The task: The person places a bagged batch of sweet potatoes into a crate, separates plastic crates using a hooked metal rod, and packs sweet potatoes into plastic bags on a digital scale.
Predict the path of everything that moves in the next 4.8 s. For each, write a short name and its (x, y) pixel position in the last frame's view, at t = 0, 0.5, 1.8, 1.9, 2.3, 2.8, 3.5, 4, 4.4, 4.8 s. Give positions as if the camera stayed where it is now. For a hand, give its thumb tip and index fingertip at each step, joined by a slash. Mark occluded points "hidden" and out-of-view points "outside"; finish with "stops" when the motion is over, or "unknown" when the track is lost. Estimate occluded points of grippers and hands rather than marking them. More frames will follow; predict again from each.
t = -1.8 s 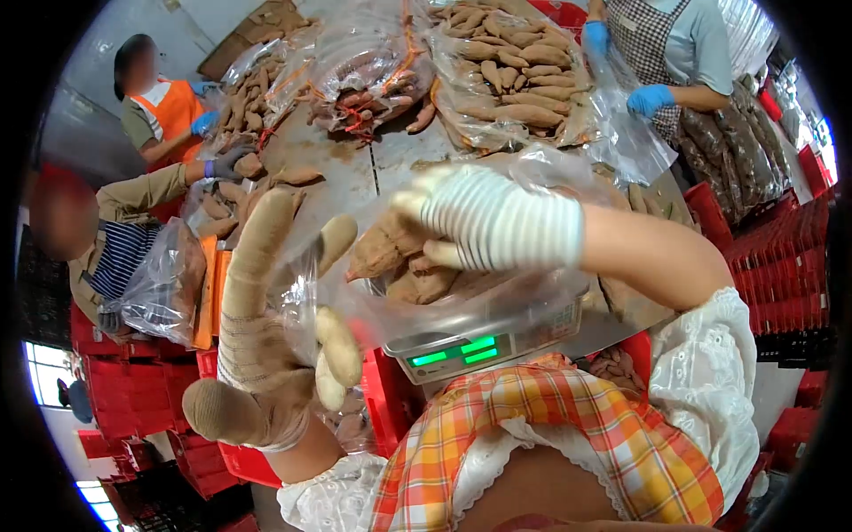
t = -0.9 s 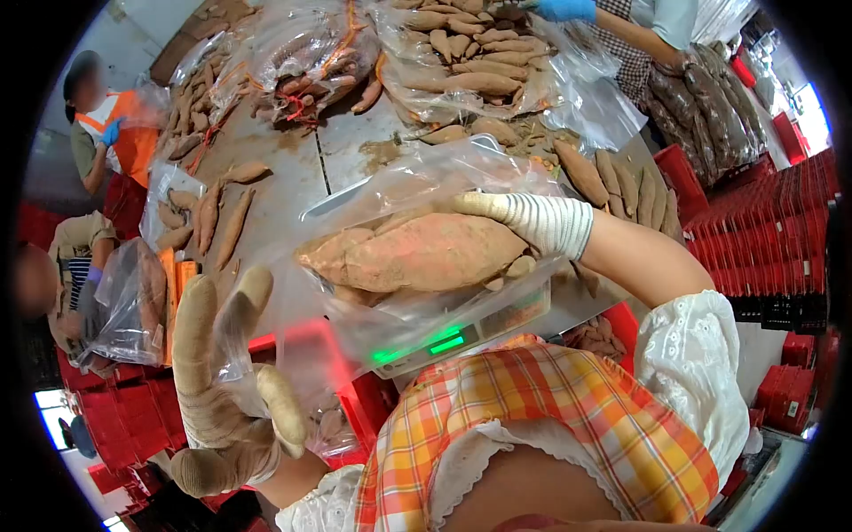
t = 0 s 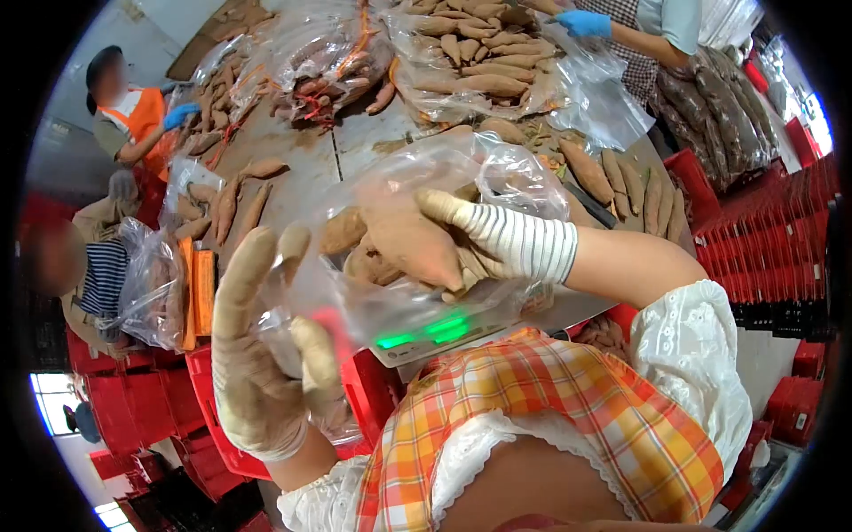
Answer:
clear plastic bag: (419, 239) (434, 210) (396, 259) (398, 254) (392, 250) (398, 237) (444, 207) (449, 210) (453, 206) (495, 216)
large pinkish sweet potato: (413, 239) (433, 251) (444, 291) (462, 289) stops
long brown sweet potato: (343, 229) (343, 229) (343, 229) (343, 229) (340, 222) (336, 224) (376, 196) (470, 146) (442, 152) (451, 152)
left hand: (240, 375)/(257, 235) (422, 283)/(390, 213) (233, 375)/(227, 246) (229, 378)/(230, 242) (205, 366)/(220, 244) (194, 311)/(210, 217) (291, 188)/(256, 118) (291, 116)/(251, 52) (317, 128)/(323, 97) (407, 138)/(397, 97)
right hand: (421, 199)/(402, 236) (433, 201)/(400, 249) (489, 272)/(434, 255) (460, 249)/(427, 245) (383, 215)/(369, 202) (350, 203)/(351, 201) (420, 180)/(422, 160) (490, 153)/(497, 127) (482, 174)/(480, 149) (602, 102)/(611, 111)

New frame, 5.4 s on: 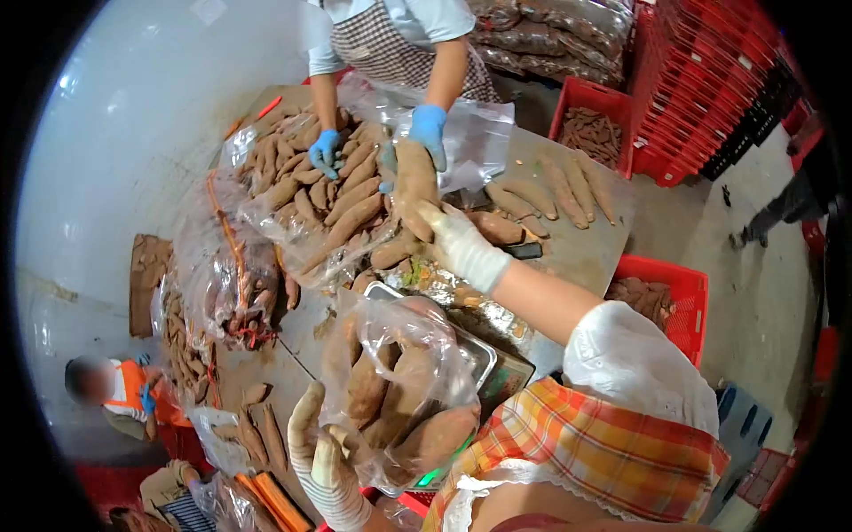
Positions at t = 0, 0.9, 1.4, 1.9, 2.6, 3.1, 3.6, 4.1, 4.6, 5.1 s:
clear plastic bag: (399, 392) (410, 429) (424, 389) stops
large long sweet potato with red scuffs: (417, 189) (371, 317) (363, 294) (375, 302) (378, 304) (381, 298) (371, 295) (387, 294) (386, 285) (374, 295)
left hand: (325, 433)/(306, 396) (392, 351)/(379, 326) (376, 323)/(400, 300) (357, 321)/(399, 297) (355, 339)/(393, 309) (353, 316)/(399, 289) (343, 292)/(379, 274) (324, 293)/(357, 282) (327, 316)/(314, 284) (317, 301)/(319, 287)
right hand: (418, 202)/(412, 201) (418, 376)/(404, 306) (412, 378)/(422, 302) (423, 386)/(433, 319) (422, 383)/(430, 313) (418, 382)/(432, 308) (417, 385)/(431, 320) (402, 366)/(403, 298) (410, 343)/(392, 268) (397, 346)/(366, 276)

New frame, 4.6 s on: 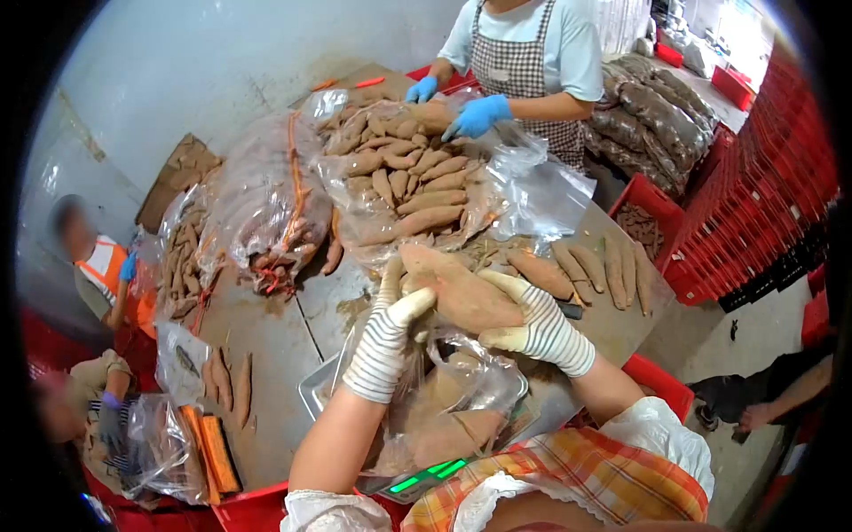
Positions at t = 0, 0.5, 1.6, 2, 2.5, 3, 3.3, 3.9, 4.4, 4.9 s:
large long sweet potato with red scuffs: (459, 290) (442, 294) (424, 268) (415, 286) (422, 253) (404, 266) (392, 266) (415, 268) (428, 278) (429, 269)
left hand: (423, 292)/(405, 260) (411, 275)/(403, 265) (427, 282)/(398, 250) (396, 270)/(411, 262) (399, 267)/(410, 266) (404, 267)/(422, 276) (370, 254)/(398, 261) (374, 264)/(402, 272) (475, 271)/(514, 277) (490, 280)/(518, 283)
right hand: (486, 343)/(488, 274) (468, 343)/(465, 272) (449, 288)/(440, 257) (428, 329)/(439, 262) (473, 231)/(450, 267) (444, 254)/(429, 272) (426, 260)/(411, 261) (439, 277)/(419, 285) (413, 291)/(417, 264) (426, 311)/(441, 258)

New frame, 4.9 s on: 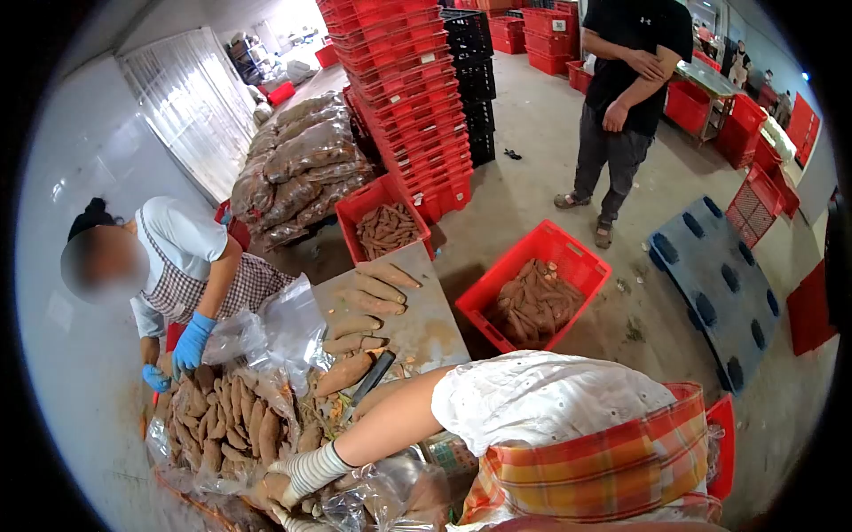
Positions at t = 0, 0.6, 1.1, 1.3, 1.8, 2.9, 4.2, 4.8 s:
clear plastic bag: (386, 492) (386, 492) (386, 492) (386, 492) (386, 492) (386, 492) (386, 492) outside
large long sweet potato with red scuffs: (269, 489) (278, 490) (275, 492) (274, 493) (271, 495) (275, 490) (281, 494) (304, 432)
left hand: (290, 456)/(311, 427) (295, 446)/(313, 422) (304, 424)/(318, 406) (308, 419)/(321, 403) (283, 468)/(293, 454) (273, 497)/(265, 490) (254, 523)/(273, 498) outside
right hand: (291, 509)/(272, 472) (304, 505)/(273, 469) (300, 516)/(283, 490) (298, 512)/(281, 485) (311, 513)/(287, 491) (290, 484)/(269, 463) (279, 484)/(277, 474) (327, 429)/(298, 409)

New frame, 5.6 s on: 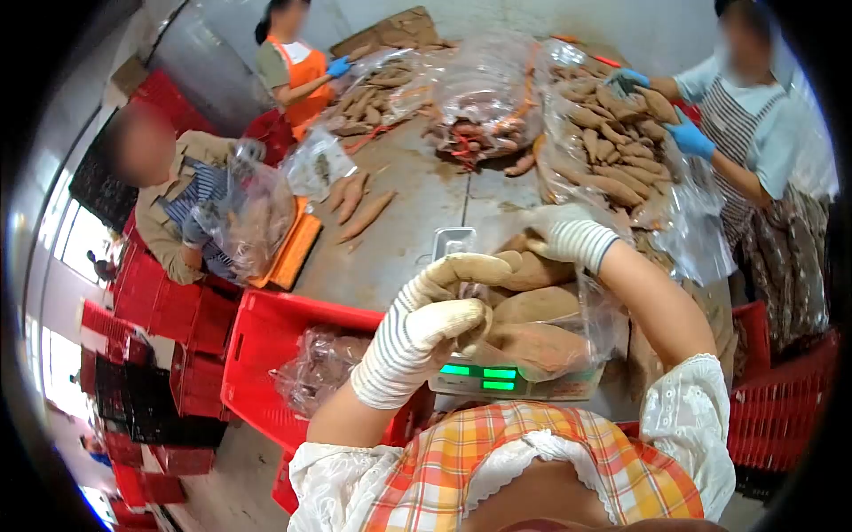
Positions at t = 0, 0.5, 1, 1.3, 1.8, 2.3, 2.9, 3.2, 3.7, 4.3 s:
clear plastic bag: (532, 306) (530, 304) (514, 291) (510, 288) (507, 287) (511, 294) (529, 299) (522, 298) (505, 289) (497, 292)
long brown sweet potato: (513, 249) (525, 238) (529, 237) (536, 230) (528, 226) (511, 228) stops
tapered tan sweet potato: (537, 270) (537, 270) (537, 270) (537, 270) (537, 270) (537, 270) (537, 270) (537, 270) (502, 278) (526, 249)
left hand: (478, 308)/(498, 275) (452, 302)/(471, 266) (436, 292)/(451, 213) (461, 279)/(464, 196) (455, 266)/(448, 214) (420, 237)/(427, 186) (441, 225)/(447, 184) (417, 210)/(436, 183) (399, 264)/(419, 209) (415, 242)/(411, 194)
right hand: (529, 243)/(527, 224) (541, 246)/(556, 220) (557, 234)/(553, 218) (563, 216)/(562, 227) (559, 217)/(561, 235) (553, 213)/(559, 224) (503, 242)/(498, 230) (496, 236)/(492, 229) (511, 278)/(493, 245) (540, 271)/(525, 211)

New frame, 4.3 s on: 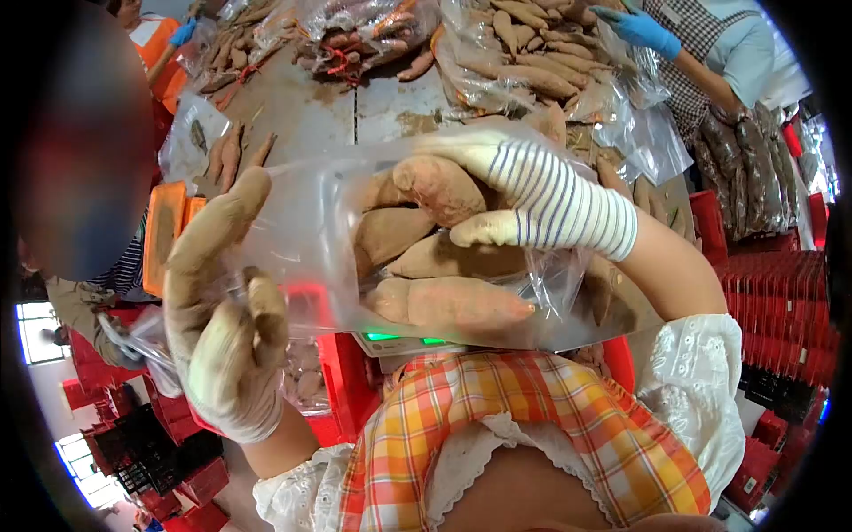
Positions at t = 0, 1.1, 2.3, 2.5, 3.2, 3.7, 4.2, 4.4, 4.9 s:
clear plastic bag: (413, 246) (404, 265) (350, 269) (335, 295) (370, 298) (406, 280) (399, 285) (400, 289) (466, 283)
tapered tan sweet potato: (439, 189) (488, 135) (430, 209) (441, 199) (385, 210) (417, 210) (426, 205) stops
plump curved sweet potato: (390, 235) (390, 235) (365, 283) (367, 276) (425, 226) (448, 159) (403, 265) (426, 267) (426, 267)
left hand: (236, 301)/(220, 197) (178, 286)/(231, 206) (79, 353)/(169, 201) (98, 373)/(165, 219) (133, 360)/(187, 227) (197, 376)/(200, 227) (207, 431)/(169, 231) (214, 433)/(172, 231) (248, 396)/(190, 239)
right hand: (465, 238)/(425, 147) (491, 161)/(445, 89) (366, 278)/(351, 265) (353, 279)/(338, 258) (472, 202)/(451, 162) (528, 157)/(511, 147) (447, 276)/(448, 255) (516, 261)/(506, 243) (560, 248)/(553, 224)

